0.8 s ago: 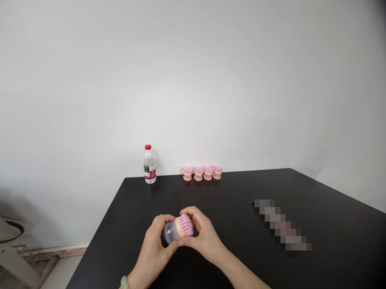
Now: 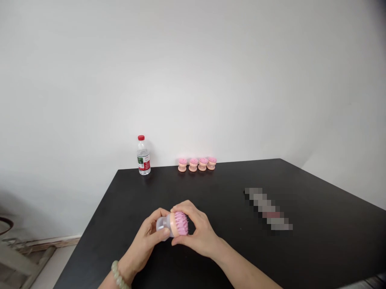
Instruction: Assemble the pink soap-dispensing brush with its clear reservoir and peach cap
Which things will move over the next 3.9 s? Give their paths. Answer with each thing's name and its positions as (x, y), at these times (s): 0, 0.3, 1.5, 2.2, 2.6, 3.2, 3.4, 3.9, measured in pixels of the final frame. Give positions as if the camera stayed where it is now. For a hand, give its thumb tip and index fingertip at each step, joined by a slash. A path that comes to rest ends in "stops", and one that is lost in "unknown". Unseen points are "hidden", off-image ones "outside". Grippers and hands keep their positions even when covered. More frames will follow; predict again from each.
pink bristle brush head: (179, 224) (180, 225) (178, 218) (177, 225) (178, 220) (179, 218) stops
left hand: (171, 228)/(173, 225) (170, 225)/(172, 225) (175, 233)/(168, 213) (170, 221)/(171, 224) (174, 234)/(169, 216) (170, 220)/(169, 216) (169, 230)/(165, 201) (170, 228)/(168, 216)
right hand: (170, 247)/(173, 211) (171, 244)/(172, 214) (171, 227)/(171, 211) (173, 234)/(168, 218) (171, 234)/(174, 210) (172, 228)/(175, 216) (173, 226)/(175, 216) (172, 221)/(176, 217)

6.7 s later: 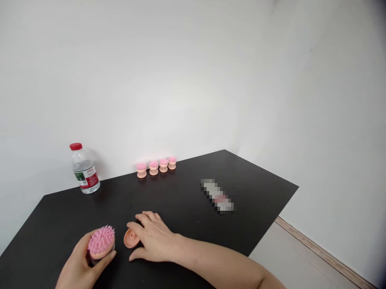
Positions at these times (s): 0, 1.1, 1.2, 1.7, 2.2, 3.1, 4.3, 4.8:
pink bristle brush head: (101, 241) (103, 248) (103, 248) (106, 249) (106, 251) (103, 253) (105, 257) (107, 253)
clear plastic reservoir: (96, 257) (119, 249) (120, 249) (122, 250) (120, 250) (119, 251) (122, 254) (124, 252)
round peach cap: (131, 238) (135, 248) (135, 248) (132, 249) (130, 251) (129, 251) (130, 255) (135, 248)
left hand: (115, 245)/(104, 232) (120, 255)/(112, 237) (122, 256)/(114, 239) (123, 251)/(116, 234) (123, 245)/(125, 240) (119, 249)/(121, 244) (128, 259)/(114, 254) (127, 258)/(115, 250)
right hand: (127, 259)/(127, 229) (128, 274)/(132, 238) (127, 279)/(132, 236) (121, 273)/(130, 241) (118, 274)/(126, 246) (118, 284)/(127, 241) outside/(130, 245) (120, 269)/(135, 246)

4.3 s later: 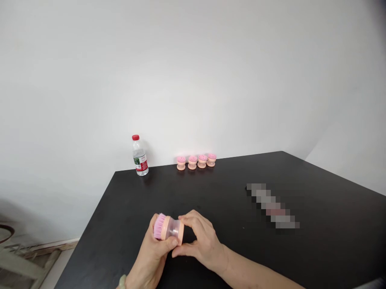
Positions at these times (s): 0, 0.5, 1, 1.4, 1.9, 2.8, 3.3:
round peach cap: (181, 233) (183, 228) (185, 230) (188, 230) (182, 224) (179, 224) (178, 226)
left hand: (179, 236)/(166, 227) (179, 235)/(167, 224) (181, 237)/(169, 217) (184, 239)/(171, 219) (179, 233)/(164, 216) (178, 230)/(165, 218) (178, 231)/(165, 220)
right hand: (173, 260)/(181, 225) (173, 241)/(182, 227) (186, 204)/(177, 245) (186, 209)/(176, 231) (178, 232)/(168, 225) (173, 240)/(172, 223) (173, 246)/(174, 215)

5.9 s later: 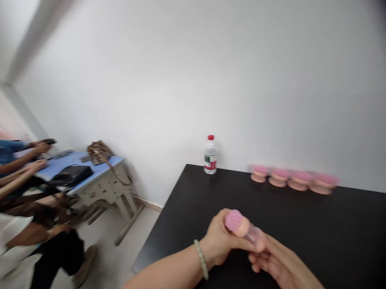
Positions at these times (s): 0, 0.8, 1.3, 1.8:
clear plastic reservoir: (253, 235) (250, 226) (251, 228) (255, 234)
round peach cap: (261, 242) (263, 233) (260, 234) (263, 240)
left hand: (265, 256)/(240, 220) (256, 234)/(239, 214) (259, 236)/(240, 214) (263, 242)/(243, 215)
right hand: (260, 235)/(249, 241) (263, 240)/(250, 229) (265, 232)/(251, 232) (272, 223)/(251, 245)

